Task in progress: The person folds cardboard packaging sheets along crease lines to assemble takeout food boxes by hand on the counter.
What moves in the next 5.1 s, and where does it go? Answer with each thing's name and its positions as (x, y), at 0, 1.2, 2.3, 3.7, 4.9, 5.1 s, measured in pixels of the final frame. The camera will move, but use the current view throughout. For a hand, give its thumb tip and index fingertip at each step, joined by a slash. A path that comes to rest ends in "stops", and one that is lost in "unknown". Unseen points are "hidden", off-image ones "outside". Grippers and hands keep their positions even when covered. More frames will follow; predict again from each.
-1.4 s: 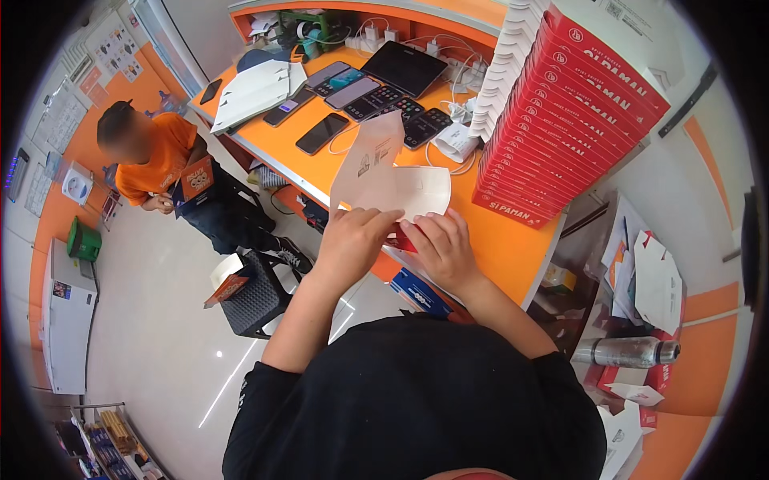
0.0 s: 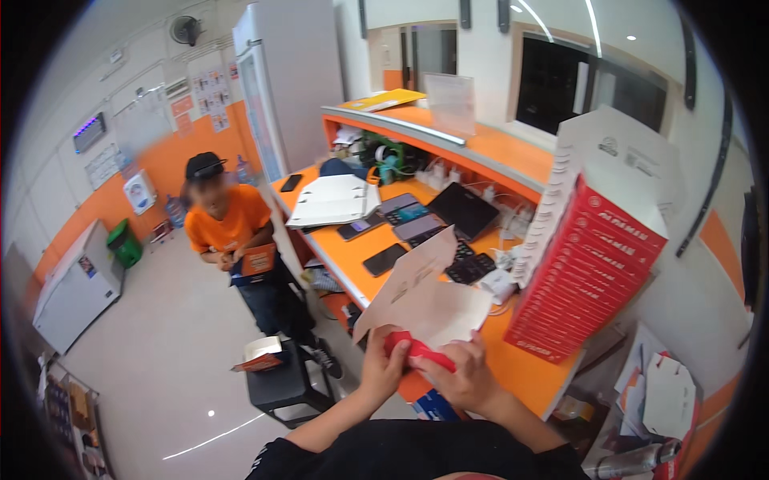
red and white takeout box: (427, 310) (413, 348) (424, 396) (423, 388) (398, 374) (401, 374)
left hand: (404, 341)/(399, 331) (380, 345)/(376, 344) (385, 384)/(382, 364) (389, 376)/(394, 367) (367, 371)/(366, 367) (372, 370)/(369, 366)
right hand: (430, 369)/(419, 362) (406, 388)/(404, 365) (469, 371)/(459, 364) (470, 371)/(457, 364) (436, 357)/(438, 345) (439, 362)/(434, 358)

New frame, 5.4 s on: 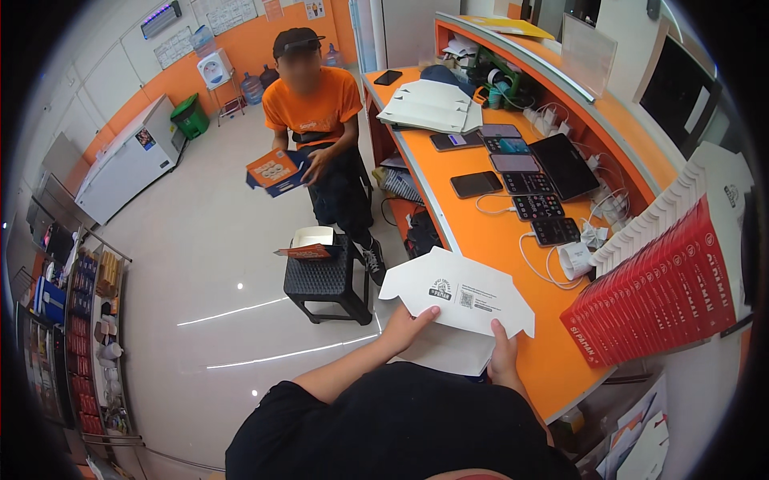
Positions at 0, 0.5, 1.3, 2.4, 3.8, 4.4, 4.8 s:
red and white takeout box: (453, 317) (460, 316) (488, 315) (491, 303) (505, 288) stops
left hand: (437, 306)/(431, 294) (441, 310)/(436, 299) (458, 315)/(455, 307) (463, 294)/(464, 289) (473, 285)/(475, 281) (479, 305)/(462, 276) (470, 297)/(464, 280)
right hand: (494, 319)/(495, 306) (502, 318)/(503, 306) (531, 317)/(519, 313) (533, 306)/(519, 302) (544, 314)/(534, 303) (552, 306)/(531, 298) (549, 313)/(536, 302)

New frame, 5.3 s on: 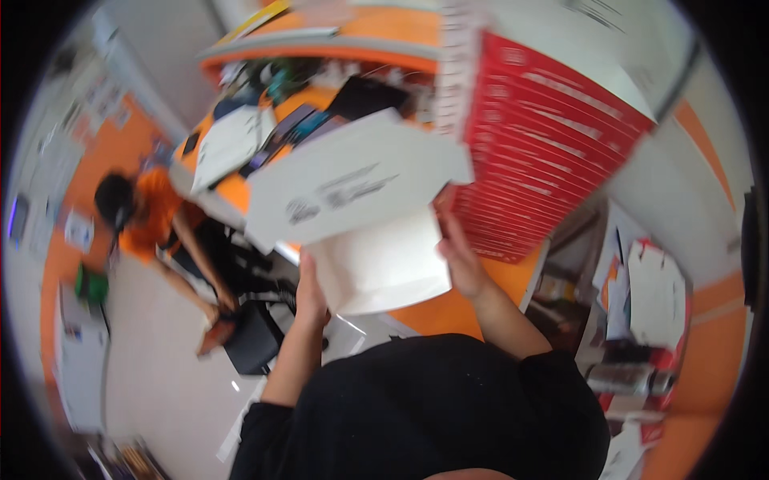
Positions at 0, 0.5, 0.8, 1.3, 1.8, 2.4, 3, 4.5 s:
red and white takeout box: (367, 224) (393, 275) (407, 272) (411, 274) (411, 276) outside hidden hidden
left hand: (302, 252)/(327, 241) (333, 277)/(351, 271) (355, 274)/(368, 276) (366, 319)/(370, 301) (373, 322)/(378, 309) (380, 353)/(390, 349) (530, 419)/(548, 402) (536, 440)/(538, 420)
right hand: (437, 240)/(430, 203) (440, 301)/(438, 278) (456, 295)/(456, 280) (466, 286)/(455, 277) (463, 300)/(458, 282) outside unknown

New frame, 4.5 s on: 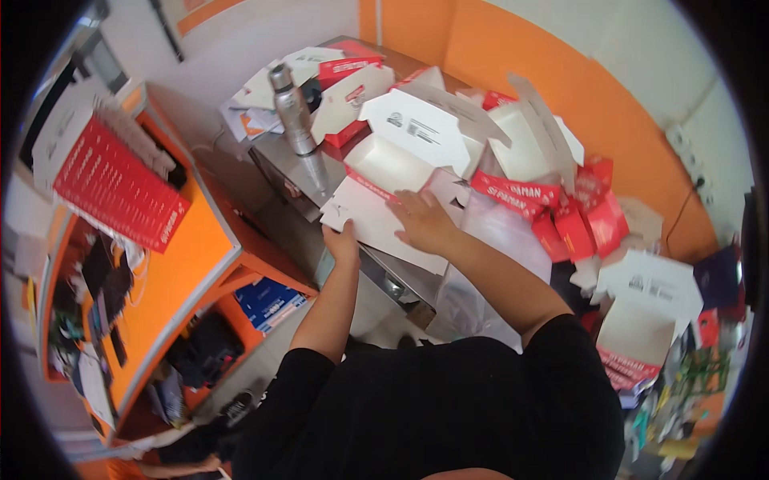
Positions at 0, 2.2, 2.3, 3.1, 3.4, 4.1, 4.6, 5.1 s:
flat red and white box sheet: (382, 220) (74, 293) (69, 292) (147, 296) (140, 313) (132, 351) (154, 334) (112, 332)
red and white takeout box: (402, 152) (394, 136) (394, 136) (394, 136) (394, 136) (394, 136) hidden hidden
left hand: (351, 214)/(334, 210) (83, 377)/(81, 372) (84, 382)/(82, 377) (149, 349)/(149, 349) (136, 368)/(137, 369) (162, 400)/(166, 394) (197, 375)/(201, 372) (165, 410)/(159, 417)
right hand: (399, 235)/(387, 206) (87, 205)/(87, 195) (90, 208)/(88, 198) (184, 238)/(183, 235) (250, 128)/(252, 115) (160, 200)/(155, 195) (170, 305)/(163, 303) (120, 279)/(116, 282)

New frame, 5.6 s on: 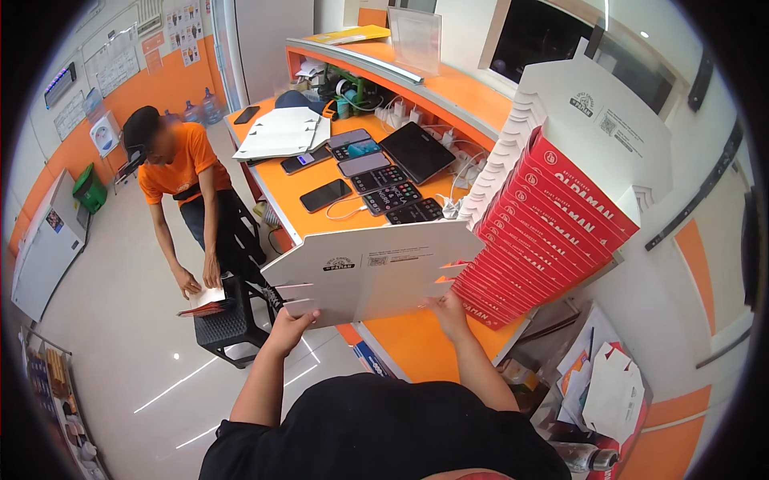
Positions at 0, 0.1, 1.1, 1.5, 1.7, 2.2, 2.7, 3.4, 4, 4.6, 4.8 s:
flat red and white box sheet: (370, 276) (366, 278) (359, 293) (355, 287) (360, 290) (361, 287) (359, 288) (377, 226) (350, 227) (312, 223) (348, 215)
left hand: (316, 309)/(317, 302) (316, 308)/(318, 301) (352, 355)/(341, 322) (352, 342)/(352, 339) (362, 332)/(354, 327) (376, 343)/(368, 310) (339, 333)/(350, 311) (368, 271)/(345, 211) (346, 250)/(361, 243) (294, 254)/(307, 240) (340, 280)/(332, 248)
right hand: (423, 295)/(425, 285) (423, 293)/(426, 283) (382, 350)/(381, 340) (379, 341)/(378, 336) (382, 336)/(382, 332) (372, 330)/(373, 301) (368, 348)/(367, 309) (404, 272)/(377, 239) (367, 247)/(409, 200) (413, 253)/(422, 215) (333, 330)/(342, 258)

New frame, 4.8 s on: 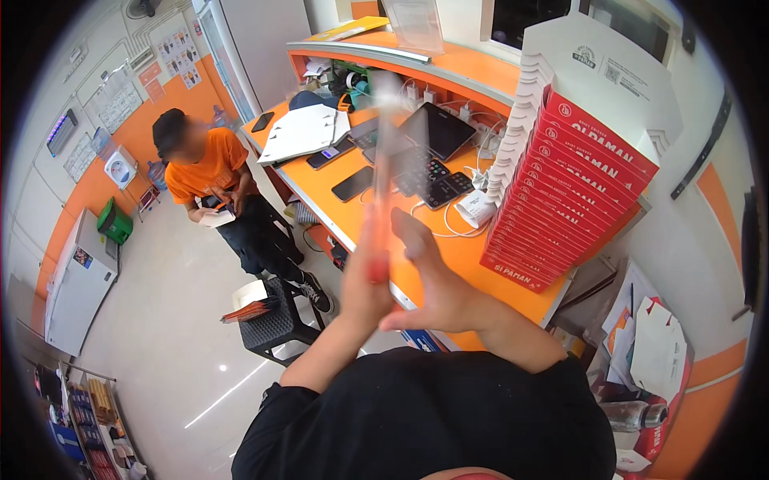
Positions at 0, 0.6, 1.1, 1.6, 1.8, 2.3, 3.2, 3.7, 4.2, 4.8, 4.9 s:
flat red and white box sheet: (384, 192) (435, 200) (406, 243) (431, 253) (430, 226) (376, 212) (421, 223) (404, 236) (401, 283) (393, 257) (393, 259)
left hand: (385, 255)/(373, 226) (372, 231)/(348, 204) (405, 304)/(419, 279) (427, 321)/(446, 287) (419, 278)/(402, 244) (336, 244)/(344, 239) (362, 279)/(366, 271) (347, 266)/(346, 263) (353, 288)/(346, 281) (353, 271)/(349, 269) (356, 270)/(352, 268)
right hand: (385, 302)/(385, 231) (479, 201)/(483, 181) (414, 238)/(451, 181) (460, 284)/(457, 238) (469, 242)/(472, 224) (439, 261)/(434, 243) (481, 265)/(486, 237) (488, 250)/(499, 232) (430, 333)/(431, 299) (440, 308)/(432, 282) (433, 302)/(422, 281)

